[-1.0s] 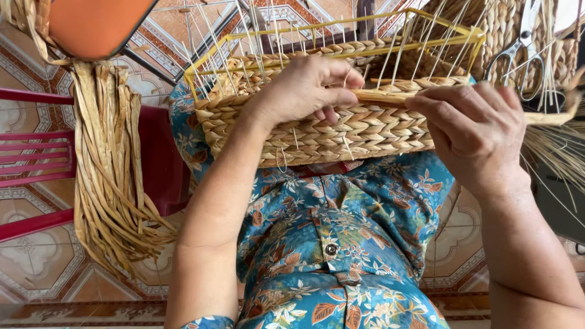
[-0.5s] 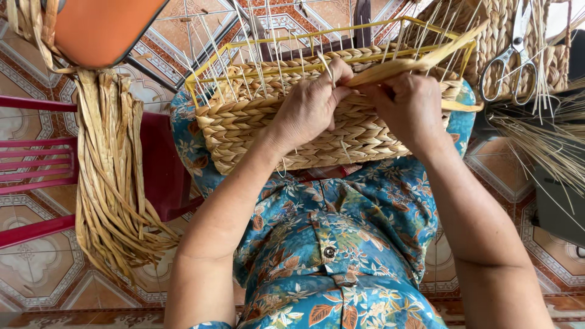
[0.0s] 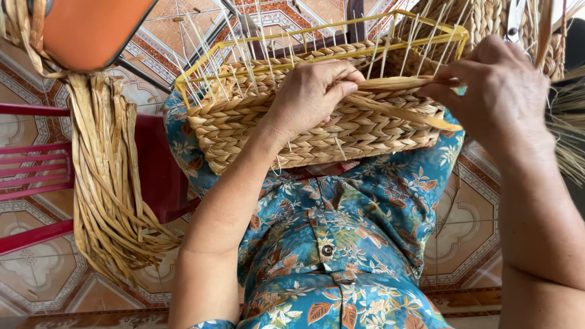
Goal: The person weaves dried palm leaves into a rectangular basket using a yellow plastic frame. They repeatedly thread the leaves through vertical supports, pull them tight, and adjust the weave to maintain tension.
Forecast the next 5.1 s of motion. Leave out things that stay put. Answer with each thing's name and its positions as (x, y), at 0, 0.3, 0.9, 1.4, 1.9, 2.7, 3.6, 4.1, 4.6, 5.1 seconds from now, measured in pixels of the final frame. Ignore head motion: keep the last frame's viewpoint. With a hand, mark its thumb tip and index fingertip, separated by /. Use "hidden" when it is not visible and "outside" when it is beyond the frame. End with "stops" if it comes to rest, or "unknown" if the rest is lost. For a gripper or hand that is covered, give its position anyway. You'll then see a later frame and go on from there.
dried palm leaf weaving strands: (402, 85) (408, 105) (401, 99) stops
small bunch of thin pale sticks: hidden hidden (555, 72) (514, 48) (492, 89) (365, 117) (362, 112) (360, 114) (359, 115) (528, 92)
single thin pale stick: hidden hidden hidden hidden hidden hidden (234, 58) (246, 64) (248, 64) (253, 61)
left hand: (353, 87)/(356, 82) (346, 79)/(350, 78) (283, 88)/(281, 79) (264, 114)/(267, 106) (312, 140)/(318, 133) (356, 167)/(356, 160) (235, 78)/(225, 59) (234, 33)/(243, 29) (234, 23)/(243, 31) (241, 26)/(248, 24)
right hand: (430, 99)/(451, 81) (458, 116)/(475, 113) (531, 108)/(524, 100) (536, 46)/(541, 48) (484, 120)/(484, 117) (361, 171)/(362, 163) (362, 171)/(360, 166) (360, 168)/(358, 163) (358, 168)/(357, 163) (519, 106)/(521, 109)

